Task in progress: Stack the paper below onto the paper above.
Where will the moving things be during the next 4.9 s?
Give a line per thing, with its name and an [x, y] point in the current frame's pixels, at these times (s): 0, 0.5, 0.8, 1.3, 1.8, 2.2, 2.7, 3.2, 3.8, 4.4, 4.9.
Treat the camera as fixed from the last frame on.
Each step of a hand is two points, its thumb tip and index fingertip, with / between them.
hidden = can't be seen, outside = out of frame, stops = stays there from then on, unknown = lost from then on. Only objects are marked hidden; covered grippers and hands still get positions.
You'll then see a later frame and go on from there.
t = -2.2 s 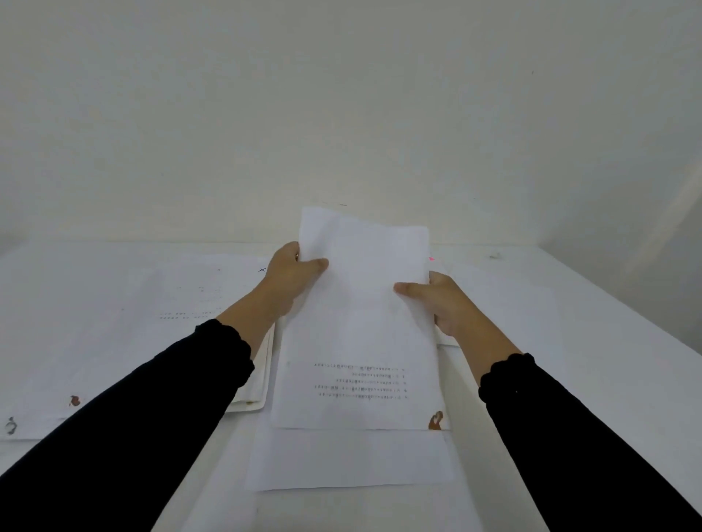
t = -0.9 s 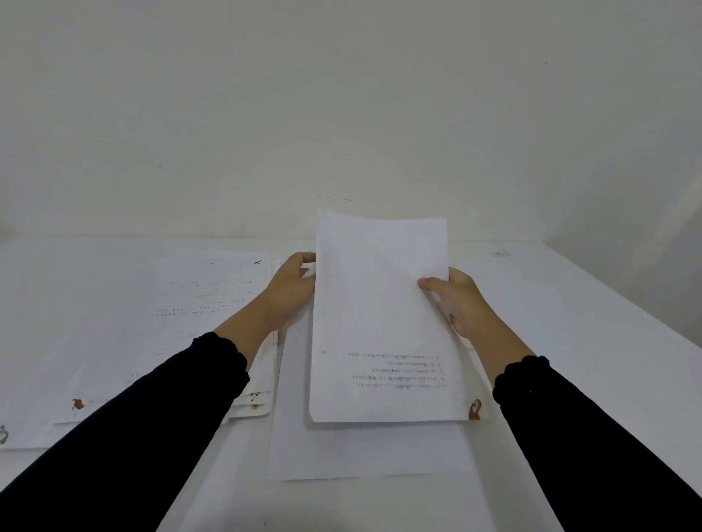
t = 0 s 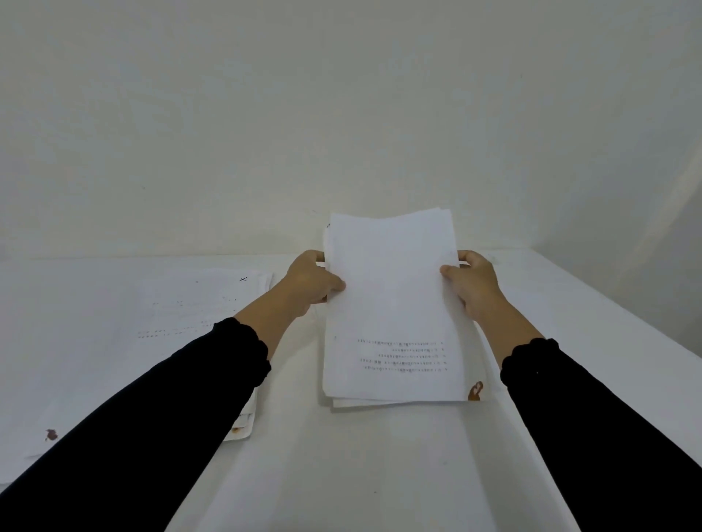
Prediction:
white printed papers with rust-stained corner: [397, 307] [388, 323] [379, 327] [370, 331] [363, 335] [363, 337] [376, 339] [363, 286] [360, 237] [354, 237] [350, 232]
thin pile of white papers: [316, 300] [316, 300] [316, 300] [316, 300] [316, 300] [449, 355] hidden hidden hidden hidden hidden
left hand: [343, 288]/[333, 265] [343, 301]/[331, 294] [346, 298]/[315, 281] [323, 300]/[311, 285] [317, 299]/[307, 289] [311, 300]/[308, 291] [324, 301]/[312, 289] [319, 269]/[312, 267] [301, 231]/[293, 228] [289, 238]/[285, 229] [282, 243]/[282, 243]
right hand: [443, 271]/[442, 260] [420, 285]/[438, 282] [400, 300]/[429, 289] [402, 297]/[414, 281] [412, 288]/[425, 295] [413, 290]/[449, 295] [410, 311]/[425, 308] [408, 260]/[411, 247] [417, 240]/[421, 232] [417, 243]/[416, 237] [415, 244]/[413, 246]

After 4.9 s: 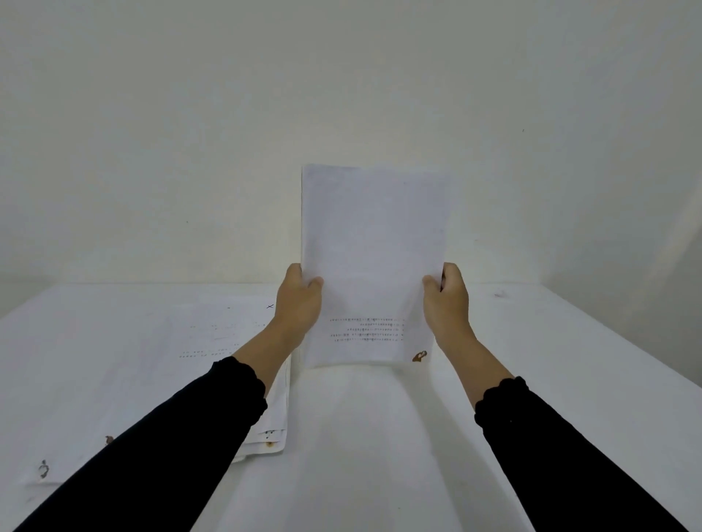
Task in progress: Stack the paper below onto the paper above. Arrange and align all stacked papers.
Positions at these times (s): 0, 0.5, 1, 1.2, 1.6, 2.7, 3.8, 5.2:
white printed papers with rust-stained corner: [373, 267] [343, 256] [248, 331] [238, 351] [233, 362] [259, 367] [286, 232] [292, 271]
thick paper stack marked with an X: [195, 356] [195, 356] [195, 356] [195, 356] [195, 356] [238, 460] [262, 351] hidden
left hand: [313, 275]/[313, 274] [283, 265]/[282, 257] [181, 317]/[182, 319] [171, 337]/[175, 345] [184, 346]/[131, 341] [207, 356]/[182, 337] [236, 230]/[224, 223] [228, 240]/[222, 236]
right hand: [431, 278]/[430, 280] [404, 266]/[396, 261] [307, 322]/[301, 320] [297, 338]/[296, 334] [281, 353]/[294, 347] [295, 356]/[310, 345] [331, 249]/[342, 237] [353, 252]/[354, 247]

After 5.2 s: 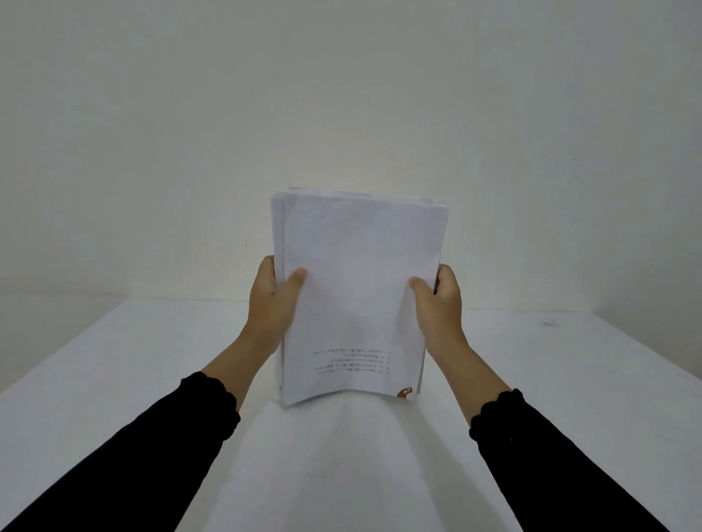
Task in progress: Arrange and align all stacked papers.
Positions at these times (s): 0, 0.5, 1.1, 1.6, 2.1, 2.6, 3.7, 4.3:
white printed papers with rust-stained corner: [358, 296] [356, 301] [350, 291] [353, 293] [364, 280] [367, 321] [365, 325] [359, 327]
left hand: [300, 266]/[296, 262] [295, 280]/[290, 272] [291, 273]/[295, 265] [319, 252]/[303, 240] [290, 275]/[276, 267] [291, 309]/[289, 302] [293, 297]/[289, 294] [298, 288]/[295, 289]
right hand: [416, 279]/[416, 274] [414, 285]/[418, 273] [412, 261]/[439, 190] [419, 243]/[421, 236] [444, 271]/[449, 265] [447, 325]/[446, 306] [407, 298]/[411, 236] [395, 285]/[381, 277]

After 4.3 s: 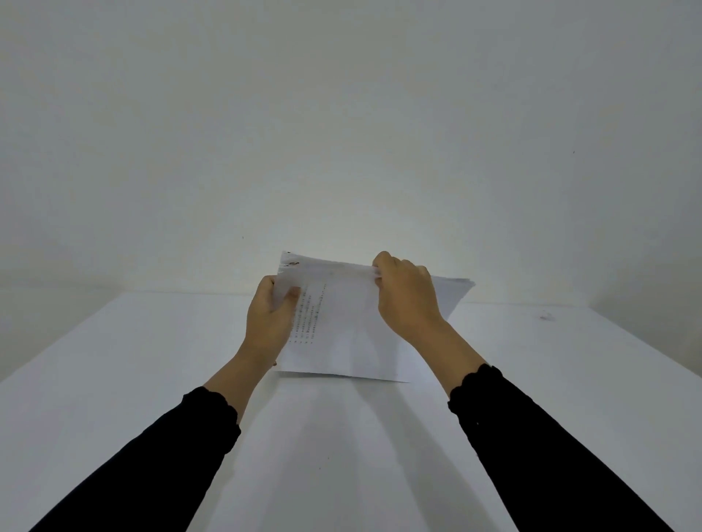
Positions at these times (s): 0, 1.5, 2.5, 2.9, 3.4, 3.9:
white printed papers with rust-stained corner: [356, 320] [359, 288] [305, 283] [236, 302] [214, 334] [216, 340]
left hand: [295, 282]/[292, 283] [303, 289]/[303, 283] [243, 281]/[238, 264] [174, 287]/[181, 275] [163, 320]/[174, 314] [161, 328]/[157, 329]
right hand: [392, 278]/[379, 270] [425, 295]/[421, 306] [369, 289]/[362, 279] [294, 302]/[291, 291] [266, 329]/[263, 323] [260, 328]/[268, 319]

